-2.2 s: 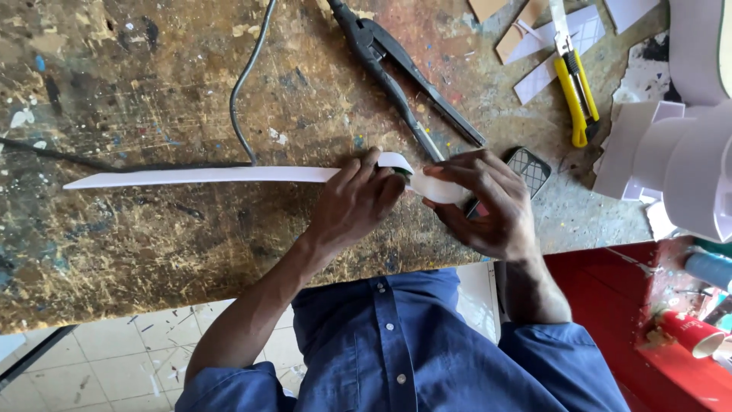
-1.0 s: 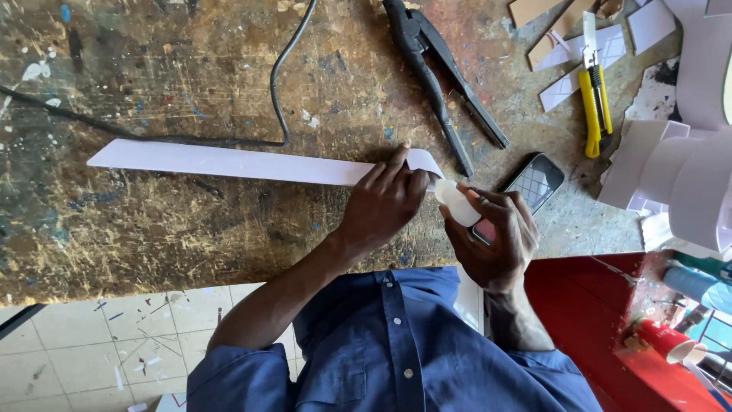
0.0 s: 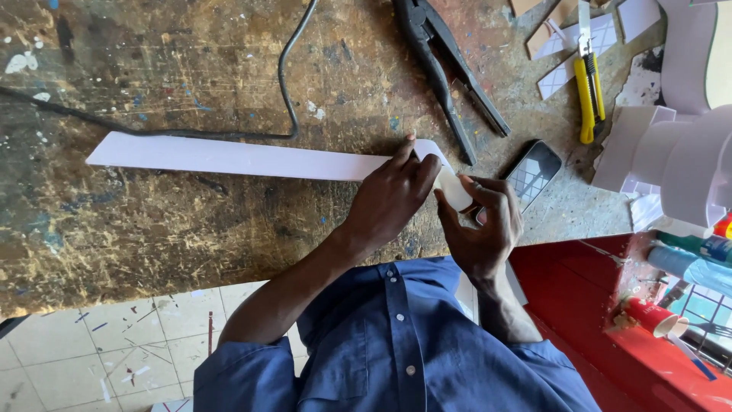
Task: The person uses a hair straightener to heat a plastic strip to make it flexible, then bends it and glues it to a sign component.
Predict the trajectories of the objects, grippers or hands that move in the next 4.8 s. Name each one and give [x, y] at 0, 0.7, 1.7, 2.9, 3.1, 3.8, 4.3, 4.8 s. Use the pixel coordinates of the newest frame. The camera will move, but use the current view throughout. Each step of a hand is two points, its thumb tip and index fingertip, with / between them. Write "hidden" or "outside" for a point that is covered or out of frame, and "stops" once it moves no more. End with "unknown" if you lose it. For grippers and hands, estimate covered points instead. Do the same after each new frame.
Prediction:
long white plastic strip with green leaf-shaped piece: [269, 160] [276, 162] [297, 149] [290, 151] [289, 147] [292, 166] [288, 161] [286, 150]
small translucent glue bottle: [454, 190] [523, 197] [556, 105] [551, 101] stops
left hand: [423, 173]/[429, 171] [420, 179]/[429, 163] [391, 154]/[428, 143] [396, 158]/[436, 138] [396, 162]/[437, 138] [405, 172]/[440, 156] [395, 159]/[429, 145] [414, 159]/[436, 155]
right hand: [440, 187]/[464, 179] [523, 204]/[566, 193] [544, 118]/[565, 100] [458, 172]/[441, 168] [450, 167]/[433, 164] [442, 164]/[434, 164] [445, 165]/[440, 167] [444, 165]/[443, 168]

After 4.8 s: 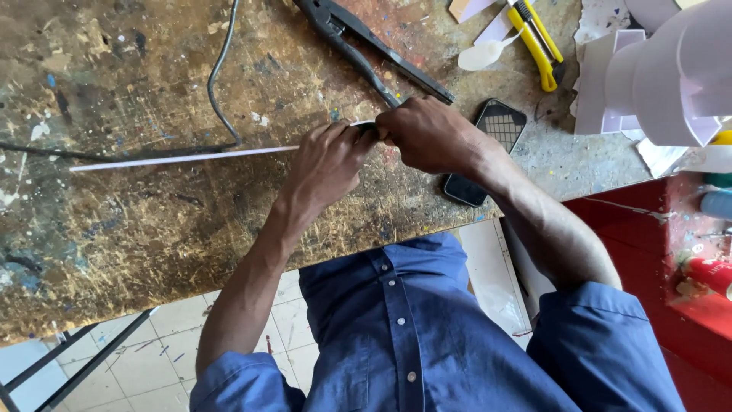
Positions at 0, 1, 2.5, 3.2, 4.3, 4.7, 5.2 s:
long white plastic strip with green leaf-shaped piece: [232, 154] [240, 162] [248, 157] [236, 158] [263, 214] [264, 206] [237, 175]
left hand: [354, 142]/[377, 134] [375, 141]/[370, 142] [370, 141]/[368, 141] [356, 149]/[359, 146] [326, 203]/[347, 185] [332, 200]/[351, 177] [337, 191]/[355, 175]
right hand: [389, 142]/[390, 145] [389, 139]/[382, 142] [404, 181]/[396, 178] [395, 140]/[388, 147] [410, 168]/[387, 178] [417, 176]/[385, 178] [414, 174]/[384, 179]

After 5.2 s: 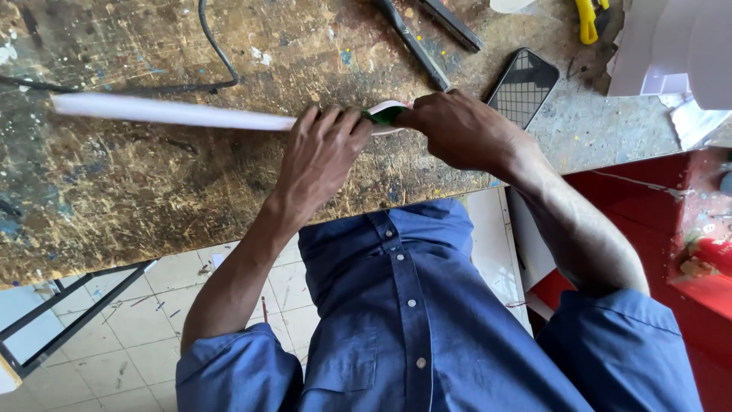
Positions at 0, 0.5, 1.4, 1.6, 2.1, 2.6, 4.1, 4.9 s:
long white plastic strip with green leaf-shaped piece: [234, 119] [229, 72] [242, 52] [247, 55] [253, 59] [241, 91] [240, 116] [247, 124]
left hand: [345, 144]/[366, 127] [359, 116]/[363, 102] [359, 106]/[368, 94] [360, 112]/[373, 96] [363, 119]/[390, 104] [373, 134]/[394, 132] [352, 139]/[361, 121] [350, 145]/[383, 141]
right hand: [433, 129]/[398, 133] [436, 118]/[385, 119] [431, 118]/[383, 115] [431, 117]/[382, 114] [436, 121]/[389, 116] [437, 121]/[403, 133] [436, 129]/[393, 127] [443, 129]/[391, 132]

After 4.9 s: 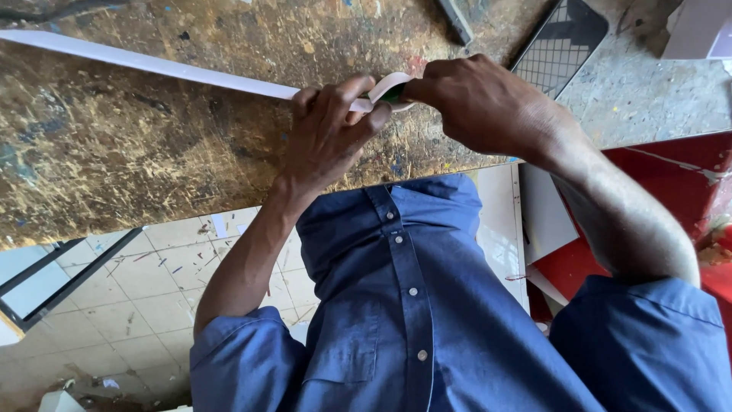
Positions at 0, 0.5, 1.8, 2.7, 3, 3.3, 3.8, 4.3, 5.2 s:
long white plastic strip with green leaf-shaped piece: [223, 80] [215, 72] [220, 64] [219, 68] [217, 69] [219, 73] [220, 70] [215, 67] [209, 63]
small translucent glue bottle: hidden hidden hidden hidden hidden outside [524, 112] [457, 100] [443, 108]
left hand: [348, 108]/[385, 106] [364, 104]/[380, 101] [363, 103]/[391, 108] [363, 97]/[393, 108] [375, 103]/[386, 109] [366, 105]/[381, 111] [375, 110]/[379, 115] [376, 106]/[398, 105] [375, 115]/[401, 81]
right hand: [457, 95]/[394, 96] [455, 92]/[396, 97] [443, 87]/[402, 84] [548, 8]/[525, 15] unknown

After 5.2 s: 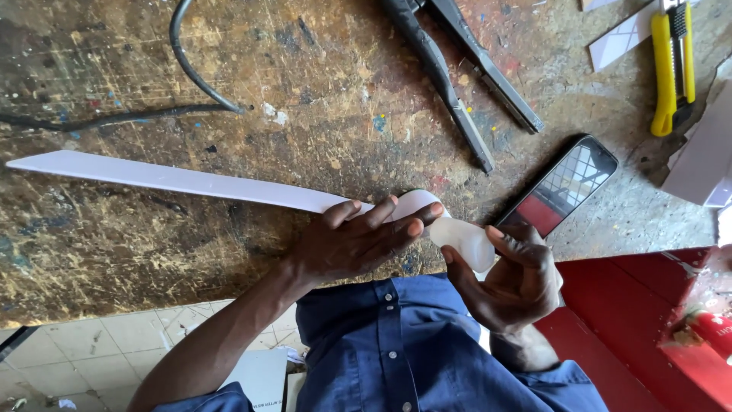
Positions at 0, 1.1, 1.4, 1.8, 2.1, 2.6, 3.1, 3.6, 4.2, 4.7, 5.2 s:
long white plastic strip with green leaf-shaped piece: [238, 189] [236, 189] [238, 191] [246, 199] [252, 195] [254, 238] [256, 258] [253, 255] [247, 233] [241, 167] [259, 152]
small translucent glue bottle: [462, 243] [453, 255] [559, 264] [626, 147] [574, 82] [574, 82] [574, 82] [574, 82] [574, 82] hidden hidden
left hand: [394, 234]/[427, 226] [391, 232]/[424, 224] [393, 219]/[409, 221] [377, 202]/[406, 224] [371, 205]/[408, 206] [365, 228]/[418, 210] [351, 223]/[391, 205] [362, 227]/[377, 211] [357, 233]/[376, 225] [356, 204]/[381, 202] [362, 202]/[386, 197]
right hand: [446, 246]/[490, 230] [435, 259]/[466, 256] [560, 283]/[616, 262] [603, 187]/[635, 136] [576, 103]/[685, 59] [438, 259]/[436, 265] [439, 241]/[413, 239] [442, 237]/[421, 237] [451, 219]/[414, 211] [449, 223]/[415, 219] [460, 224]/[397, 216]

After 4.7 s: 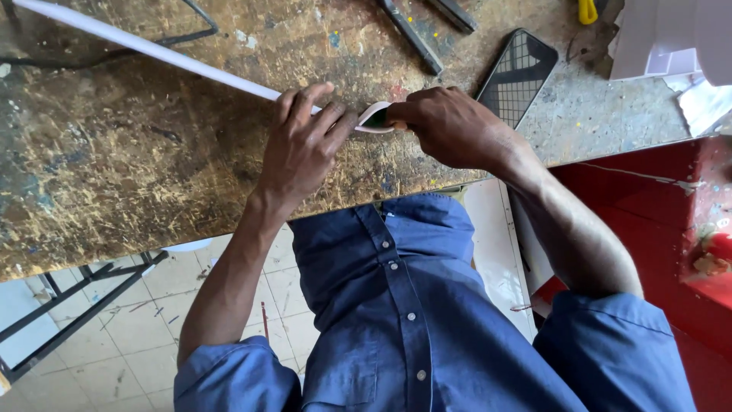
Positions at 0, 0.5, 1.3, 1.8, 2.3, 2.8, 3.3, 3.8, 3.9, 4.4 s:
long white plastic strip with green leaf-shaped piece: [223, 77] [237, 66] [254, 66] [237, 98] [246, 92] [251, 90] [249, 92] [262, 88] [267, 87] [276, 86]
left hand: [331, 123]/[351, 115] [338, 126]/[357, 111] [344, 114]/[354, 100] [334, 126]/[353, 114] [346, 124]/[365, 106] [346, 120]/[364, 107] [344, 126]/[364, 102] [352, 118]/[357, 115] [358, 117]/[359, 117] [366, 111]/[360, 106]
right hand: [411, 116]/[382, 121] [421, 114]/[365, 118] [420, 104]/[370, 115] [421, 101]/[369, 111] [423, 100]/[368, 114] [414, 93]/[363, 111] [424, 105]/[365, 112] [420, 103]/[359, 116] [422, 104]/[359, 117] [422, 97]/[367, 115]

